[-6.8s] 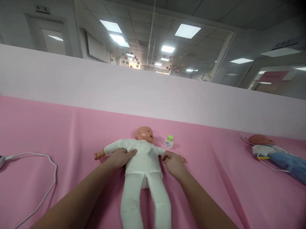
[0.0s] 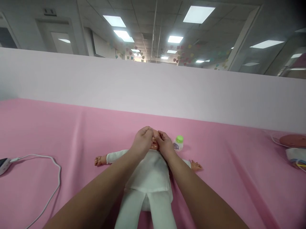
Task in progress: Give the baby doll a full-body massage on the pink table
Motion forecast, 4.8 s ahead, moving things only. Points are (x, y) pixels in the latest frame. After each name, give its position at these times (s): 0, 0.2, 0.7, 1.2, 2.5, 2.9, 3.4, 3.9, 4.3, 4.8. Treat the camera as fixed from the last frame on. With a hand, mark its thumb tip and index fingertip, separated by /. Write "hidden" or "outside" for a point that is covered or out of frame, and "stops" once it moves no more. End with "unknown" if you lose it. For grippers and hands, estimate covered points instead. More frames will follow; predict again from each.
left hand: (155, 130)/(153, 138) (147, 133)/(147, 134) (149, 135)/(147, 129) (144, 134)/(145, 129) (149, 138)/(146, 131) (146, 135)/(147, 131) (149, 138)/(147, 131) (145, 136)/(147, 131) (148, 138)/(147, 131) (148, 135)/(148, 131)

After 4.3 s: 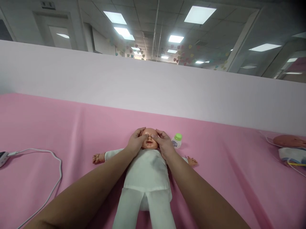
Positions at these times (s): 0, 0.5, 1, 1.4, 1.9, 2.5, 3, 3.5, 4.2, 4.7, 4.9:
baby doll in white outfit: (148, 174) (149, 174) (148, 174) (148, 174) (147, 174) (148, 174) (147, 173) (148, 167) (147, 165) stops
left hand: (147, 135)/(146, 128) (147, 132)/(147, 128) (149, 135)/(146, 129) (149, 131)/(147, 130) (149, 135)/(145, 130) (147, 131)/(147, 130) (151, 141)/(143, 128) (148, 137)/(145, 128) (144, 135)/(143, 129) (148, 137)/(143, 129) (149, 138)/(143, 130)

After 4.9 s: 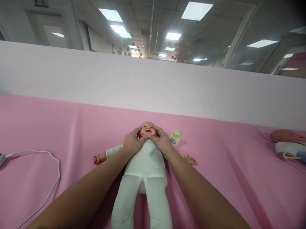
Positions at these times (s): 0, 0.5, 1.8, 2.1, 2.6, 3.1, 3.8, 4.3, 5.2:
left hand: (147, 136)/(142, 128) (147, 136)/(142, 128) (146, 136)/(143, 127) (145, 135)/(143, 127) (146, 136)/(142, 127) (141, 131)/(142, 127) (143, 134)/(142, 127) (145, 134)/(142, 127) (141, 131)/(141, 127)
right hand: (148, 135)/(153, 126) (148, 137)/(154, 126) (148, 137)/(154, 126) (149, 137)/(154, 126) (150, 136)/(154, 125) (153, 133)/(153, 126) (151, 135)/(154, 125) (151, 134)/(153, 126) (155, 131)/(154, 127)

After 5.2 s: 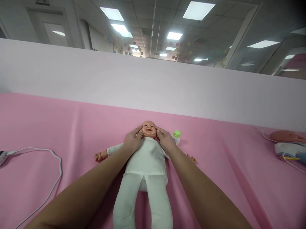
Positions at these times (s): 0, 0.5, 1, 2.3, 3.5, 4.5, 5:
left hand: (142, 131)/(142, 126) (145, 134)/(142, 126) (144, 132)/(142, 126) (148, 135)/(144, 130) (141, 129)/(143, 129) (170, 124)/(175, 137) (138, 130)/(150, 136)
right hand: (155, 130)/(154, 126) (150, 135)/(154, 125) unknown

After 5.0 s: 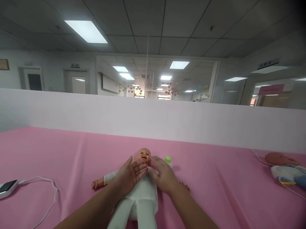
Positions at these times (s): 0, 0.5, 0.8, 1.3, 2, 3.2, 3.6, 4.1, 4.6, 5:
left hand: (133, 156)/(144, 162) (125, 158)/(138, 158) (121, 157)/(136, 158) (120, 155)/(136, 156) (127, 158)/(142, 160) (119, 155)/(133, 157) (125, 158)/(139, 160) (124, 158)/(137, 160) (119, 155)/(132, 157) (128, 158)/(141, 163)
right hand: (150, 170)/(149, 158) (137, 187)/(129, 171) (132, 201)/(120, 180) (141, 190)/(130, 170) (138, 190)/(131, 169) (131, 208)/(122, 181) (136, 198)/(128, 172) (132, 206)/(122, 176) (132, 204)/(124, 180) (136, 197)/(130, 173)

